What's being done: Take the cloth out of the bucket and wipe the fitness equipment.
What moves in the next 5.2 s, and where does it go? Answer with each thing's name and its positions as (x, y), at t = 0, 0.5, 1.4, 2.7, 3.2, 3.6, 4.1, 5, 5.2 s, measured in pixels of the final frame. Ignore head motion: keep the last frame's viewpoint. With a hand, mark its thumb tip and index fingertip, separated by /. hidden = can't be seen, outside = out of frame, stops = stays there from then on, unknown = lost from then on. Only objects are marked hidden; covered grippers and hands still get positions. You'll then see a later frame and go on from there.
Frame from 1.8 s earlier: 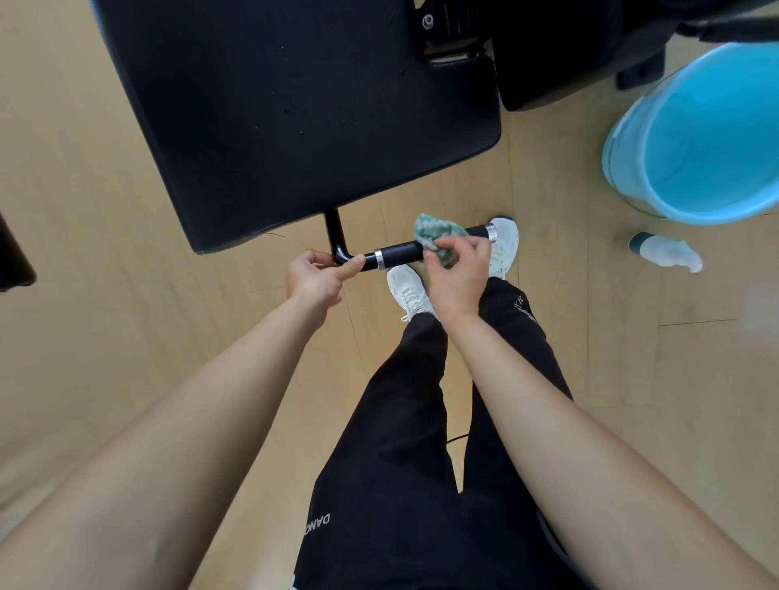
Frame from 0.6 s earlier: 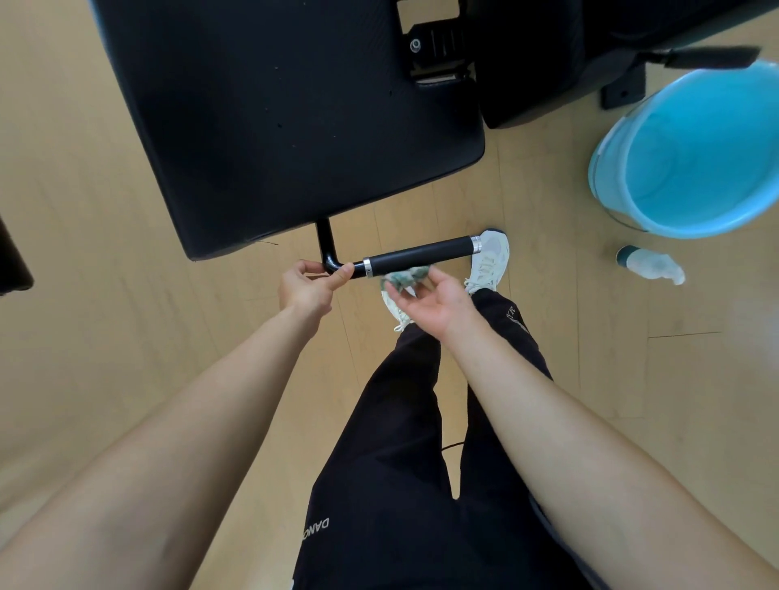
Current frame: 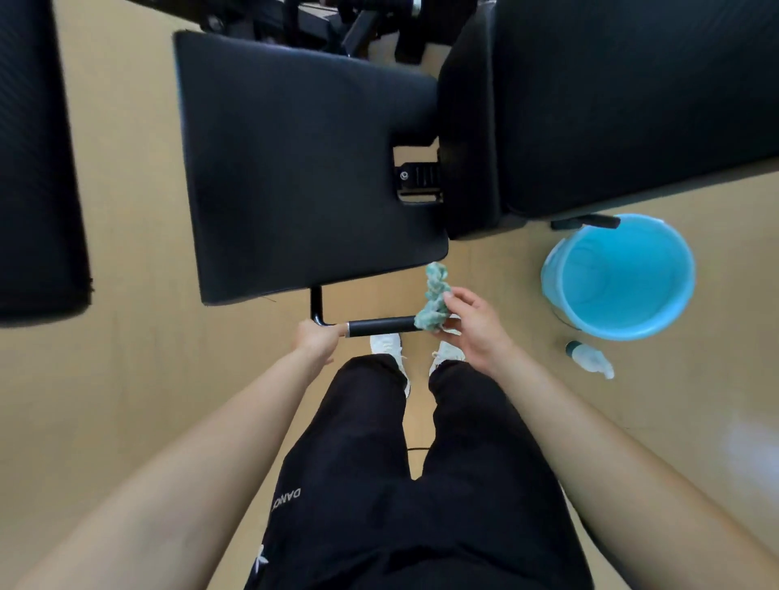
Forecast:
green and white striped cloth: (433, 299) (402, 192) outside (332, 3) (391, 5) outside outside (352, 18) (321, 17)
left hand: (345, 326)/(327, 329) (360, 205)/(361, 198) outside outside outside outside (340, 1)/(332, 16) (338, 31)/(340, 36) (310, 18)/(305, 25)
right hand: (444, 298)/(436, 297) (411, 191)/(403, 186) outside outside outside outside outside outside outside

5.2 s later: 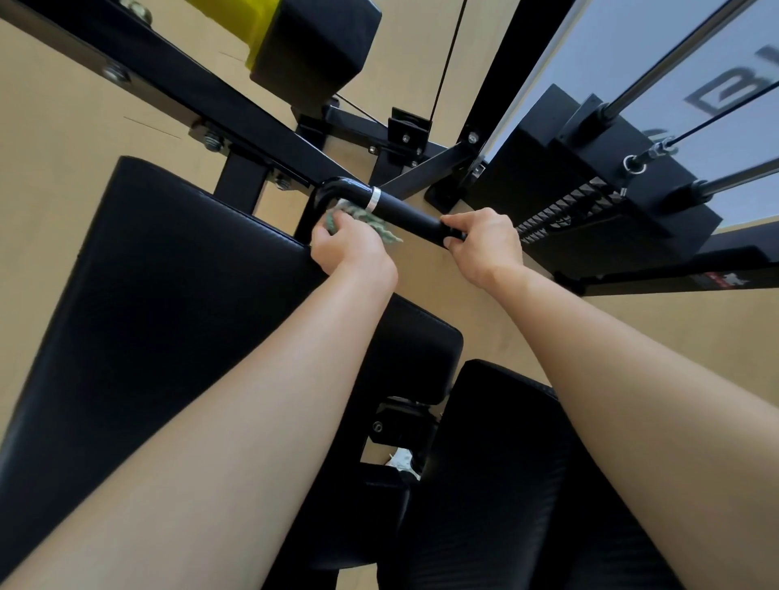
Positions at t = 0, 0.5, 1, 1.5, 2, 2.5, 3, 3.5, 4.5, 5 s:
green and white striped cloth: (360, 219) (428, 251) (441, 231) (402, 194) (448, 218) (463, 232) (453, 223) (424, 211) (381, 184) (403, 196)
left hand: (345, 219)/(336, 213) (422, 256)/(424, 247) (442, 240)/(446, 236) (354, 219)/(355, 175) (349, 246)/(366, 180) (346, 250)/(368, 180) (347, 253)/(368, 181) (351, 250)/(368, 182) (375, 194)/(360, 193) (376, 190)/(359, 187)
right hand: (451, 234)/(444, 209) (449, 235)/(440, 213) (443, 248)/(436, 217) (402, 192)/(397, 176) (446, 217)/(435, 208) (467, 240)/(466, 223) (452, 238)/(455, 222) (439, 229)/(426, 212) (395, 184)/(382, 181) (408, 193)/(400, 191)

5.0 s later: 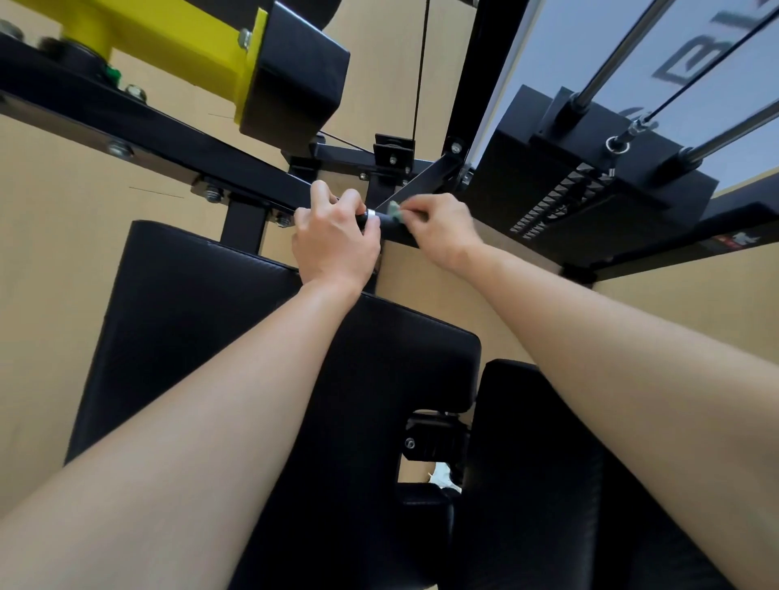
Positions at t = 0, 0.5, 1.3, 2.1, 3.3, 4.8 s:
green and white striped cloth: (397, 213) (456, 293) outside hidden hidden hidden
left hand: (370, 211)/(354, 212) (380, 266)/(366, 225) outside unknown
right hand: (401, 209)/(393, 209) (455, 293)/(458, 287) outside unknown

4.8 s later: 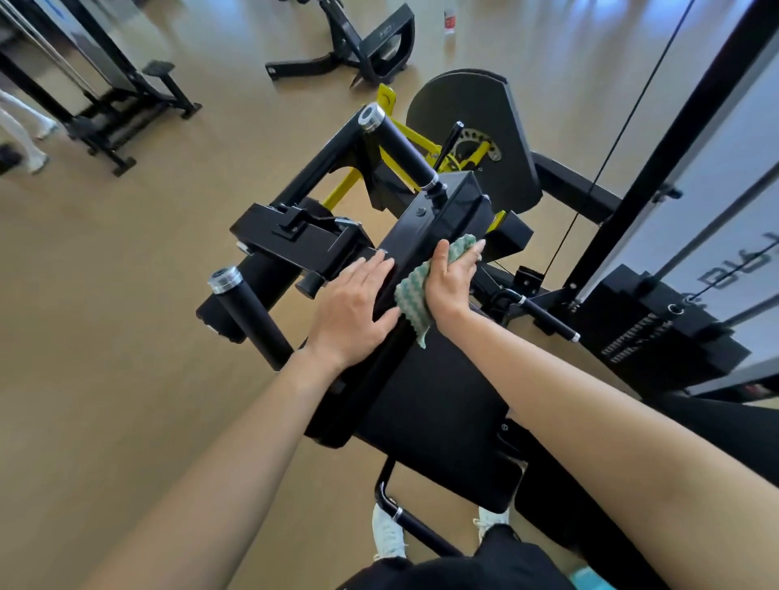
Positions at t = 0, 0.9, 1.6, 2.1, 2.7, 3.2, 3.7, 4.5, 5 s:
green and white striped cloth: (424, 283) (437, 258) (443, 246) (479, 208) (463, 216) (421, 298) (422, 286) (348, 417) (319, 470)
left hand: (398, 308)/(386, 261) (396, 300)/(387, 258) (392, 298)/(386, 260) (391, 299)/(387, 261) (392, 299)/(388, 260) (393, 297)/(388, 261) (392, 297)/(386, 261) (335, 398)/(346, 380) (315, 478)/(336, 463)
right hand: (444, 238)/(482, 241) (452, 240)/(481, 227) (468, 213)/(493, 203) (453, 180)/(446, 196) (476, 190)/(470, 187) (407, 293)/(448, 273) (429, 249)/(455, 263) (334, 399)/(347, 389) (316, 466)/(318, 460)

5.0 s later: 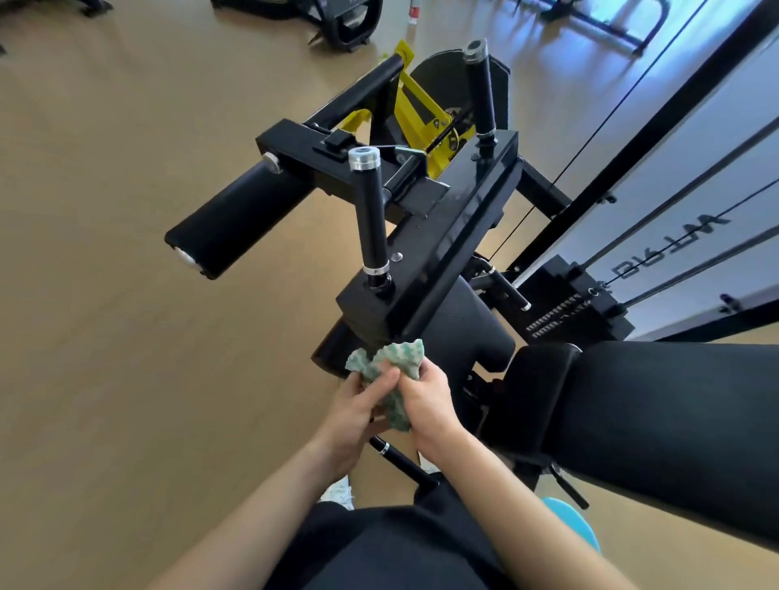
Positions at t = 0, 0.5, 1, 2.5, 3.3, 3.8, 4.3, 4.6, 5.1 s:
green and white striped cloth: (389, 371) (321, 347) (377, 354) (406, 365) (443, 304) (445, 301) (469, 259) (502, 206) (483, 246)
left hand: (402, 370)/(400, 368) (313, 351)/(308, 343) (406, 356)/(401, 349) (389, 359)/(396, 360) (390, 347)/(381, 351) (396, 341)/(390, 353) (401, 331)/(409, 350) (461, 315)/(472, 319) (443, 318)/(449, 293)
right hand: (385, 368)/(381, 365) (419, 370)/(438, 335) (411, 357)/(427, 304) (418, 362)/(423, 351) (435, 304)/(440, 299) (439, 317)/(449, 305) (466, 269)/(473, 258) (499, 209)/(504, 204) (476, 254)/(474, 245)

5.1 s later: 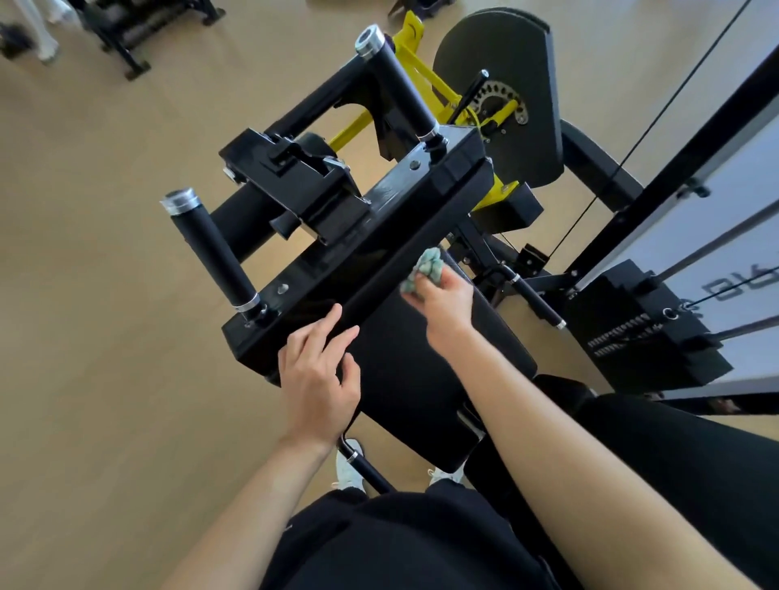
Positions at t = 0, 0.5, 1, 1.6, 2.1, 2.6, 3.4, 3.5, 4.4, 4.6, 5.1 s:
green and white striped cloth: (425, 270) (375, 375) (451, 439) (538, 581) outside outside outside outside outside outside outside
left hand: (341, 356)/(350, 328) (358, 367)/(364, 359) (444, 418)/(460, 423) outside/(549, 580) outside outside outside outside outside outside outside
right hand: (416, 278)/(412, 268) (363, 378)/(369, 379) (465, 452)/(466, 437) (532, 585)/(558, 580) outside outside outside outside outside outside outside

